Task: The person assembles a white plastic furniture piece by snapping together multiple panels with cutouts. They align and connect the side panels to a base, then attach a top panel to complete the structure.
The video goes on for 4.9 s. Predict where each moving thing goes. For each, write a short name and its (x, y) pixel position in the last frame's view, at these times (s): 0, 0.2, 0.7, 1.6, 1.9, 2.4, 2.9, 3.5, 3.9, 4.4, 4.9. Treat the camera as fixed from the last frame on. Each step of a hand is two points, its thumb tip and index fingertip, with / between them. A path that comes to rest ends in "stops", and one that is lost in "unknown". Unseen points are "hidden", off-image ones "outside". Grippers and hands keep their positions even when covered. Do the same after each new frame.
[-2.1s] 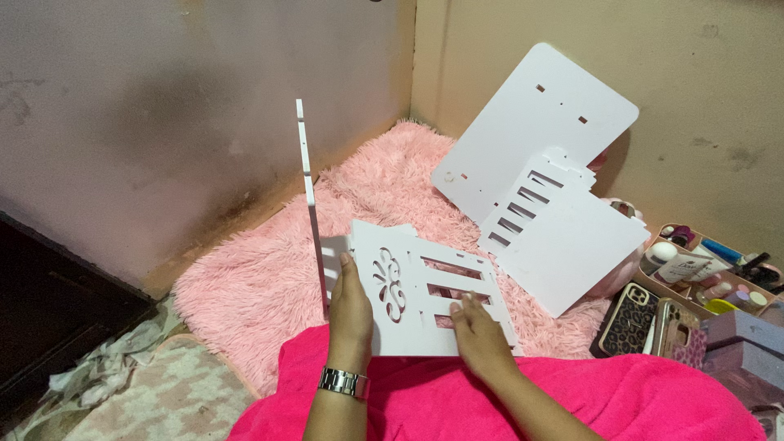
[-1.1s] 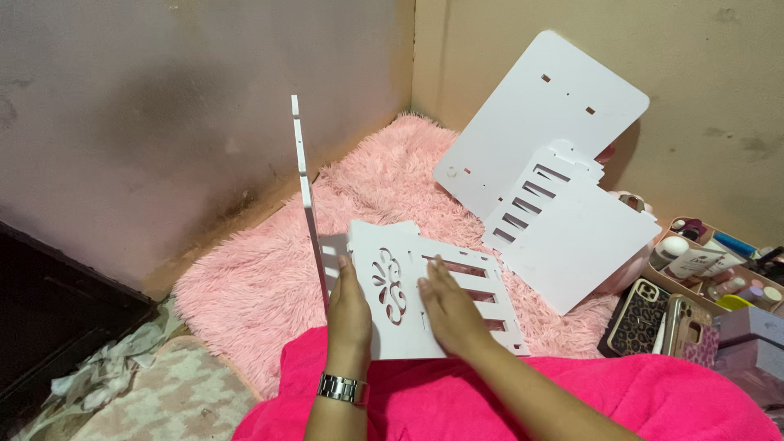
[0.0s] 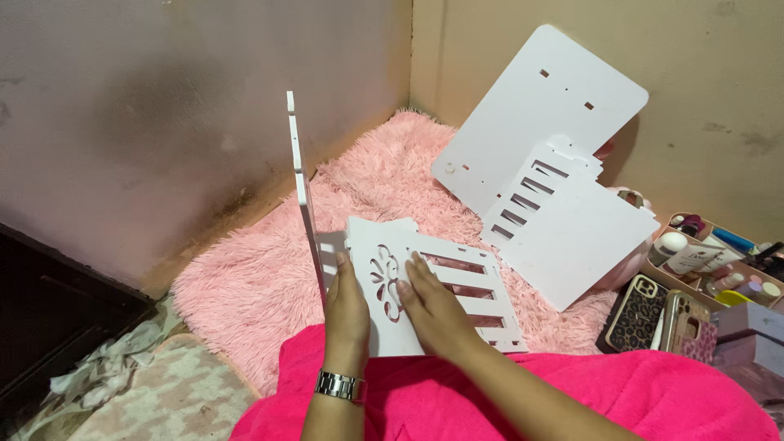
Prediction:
small crumpled white wipe: hidden hidden hidden hidden hidden hidden hidden hidden hidden (497, 270) (497, 290)
left hand: (338, 255)/(364, 250) (337, 255)/(362, 252) (339, 256)/(362, 255) (344, 256)/(364, 252) (352, 257)/(367, 256) (382, 259)/(351, 245) (410, 269)/(354, 248) (408, 267)/(354, 247) stops
right hand: (401, 288)/(409, 262) (402, 285)/(408, 259) (454, 275)/(456, 269) (387, 263)/(395, 234) (428, 250)/(437, 238) (447, 253)/(454, 246) (383, 253)/(381, 227) (447, 253)/(451, 239) (481, 261)/(477, 247) (500, 276)/(496, 269) (498, 294)/(497, 289)

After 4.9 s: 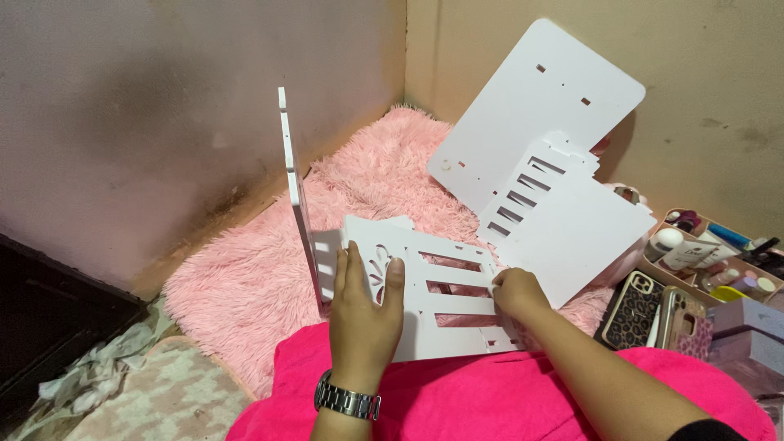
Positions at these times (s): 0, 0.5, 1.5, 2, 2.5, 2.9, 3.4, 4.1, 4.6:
small crumpled white wipe: (494, 285) (479, 294) (462, 298) (452, 301) (491, 298) (502, 299) (471, 300) (423, 283) (411, 249)
right hand: (494, 289)/(494, 284) (478, 297)/(479, 291) (412, 312)/(407, 305) (456, 307)/(453, 297) (493, 302)/(492, 295) (505, 303)/(502, 295) (472, 305)/(471, 298) (424, 288)/(424, 280) (416, 249)/(413, 243)

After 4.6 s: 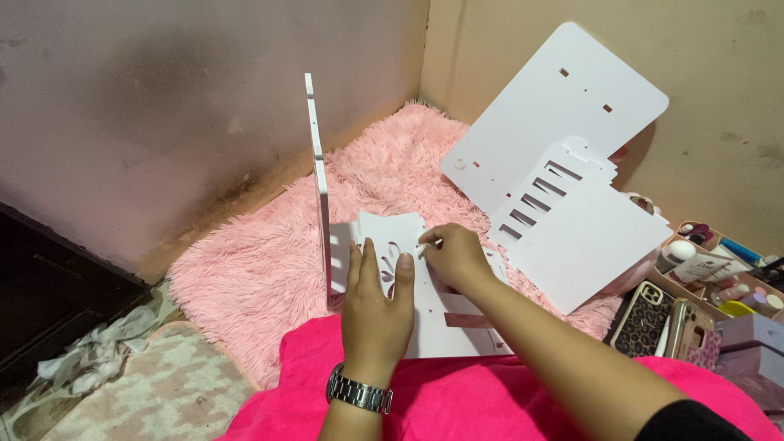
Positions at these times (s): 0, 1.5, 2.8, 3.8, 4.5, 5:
small crumpled white wipe: (423, 249) (501, 282) (419, 300) (504, 303) (508, 329) (474, 335)
right hand: (429, 250)/(425, 243) (503, 283)/(502, 278) (427, 301)/(417, 291) (506, 306)/(504, 302) (516, 334)/(520, 328) (476, 336)/(478, 333)

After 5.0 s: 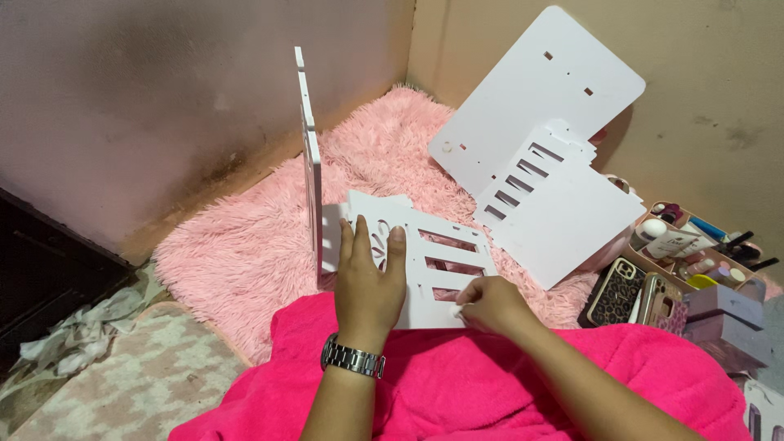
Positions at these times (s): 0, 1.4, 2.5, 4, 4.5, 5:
small crumpled white wipe: (459, 311) (375, 218) (370, 219) (375, 220) (408, 238) (405, 265)
left hand: (400, 233)/(357, 219) (389, 231)/(360, 218) (358, 238)/(358, 219) stops
right hand: (461, 312)/(463, 309) (381, 217)/(378, 211) (373, 242)/(369, 224) (382, 240)/(376, 226) (412, 249)/(407, 238) (413, 283)/(406, 270)

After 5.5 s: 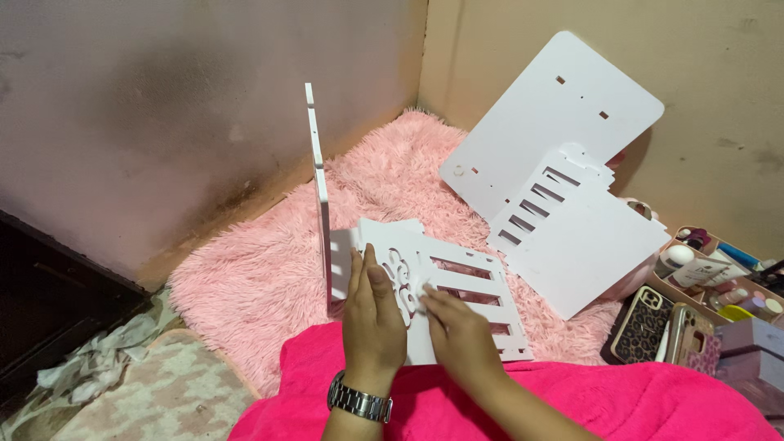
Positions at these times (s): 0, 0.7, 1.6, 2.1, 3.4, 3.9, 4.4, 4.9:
white side panel with floral cutout and slots: (437, 295) (437, 295) (438, 300) (439, 299) (440, 297) (456, 284) (469, 250) (497, 224)
small crumpled white wipe: (423, 296) (422, 273) (439, 325) (469, 300) (517, 271) (535, 302) stops
left hand: (375, 270)/(368, 249) (378, 267)/(368, 249) (378, 267)/(369, 250) (379, 268)/(370, 251) (407, 258)/(374, 244) (396, 256)/(393, 222) (438, 181)/(450, 143) (479, 134)/(485, 109)
right hand: (431, 314)/(421, 298) (430, 291)/(421, 277) (447, 350)/(438, 332) (473, 307)/(466, 298) (505, 276)/(514, 264) (467, 235)/(464, 224) (497, 204)/(484, 209) (530, 205)/(509, 211)

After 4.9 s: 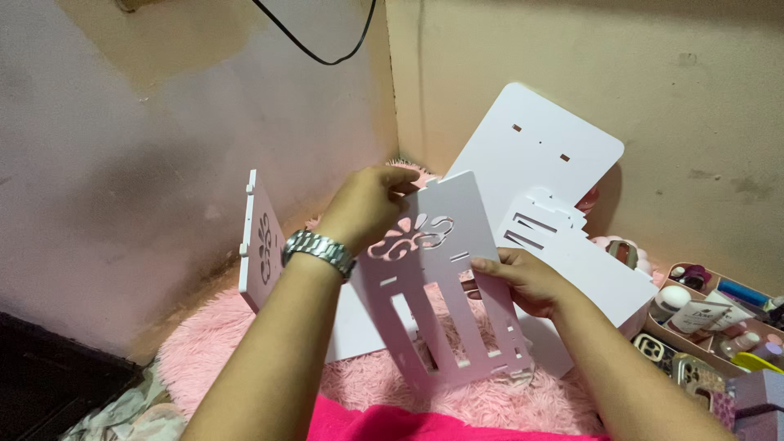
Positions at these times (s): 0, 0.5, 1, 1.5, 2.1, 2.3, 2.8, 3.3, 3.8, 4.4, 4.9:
white side panel with floral cutout and slots: (441, 282) (455, 254) (465, 227) (451, 221) (405, 228) (403, 230) (410, 234) (411, 230) (417, 226) (408, 226) (408, 226)
left hand: (405, 203)/(411, 177) (402, 232)/(401, 199) (391, 294)/(378, 266) (380, 328)/(370, 303) (373, 345)/(365, 317) (370, 350)/(365, 323) (363, 349)/(369, 323) (362, 347)/(370, 320) (363, 350)/(368, 316) stops
right hand: (476, 259)/(462, 264) (497, 240)/(486, 234) (492, 229)/(494, 217) (468, 225)/(471, 220) (408, 254)/(421, 232) (407, 258)/(419, 238) (409, 264)/(420, 265) (408, 259)/(415, 262) (413, 254)/(423, 254) (405, 255)/(413, 259) (406, 256)/(413, 259)

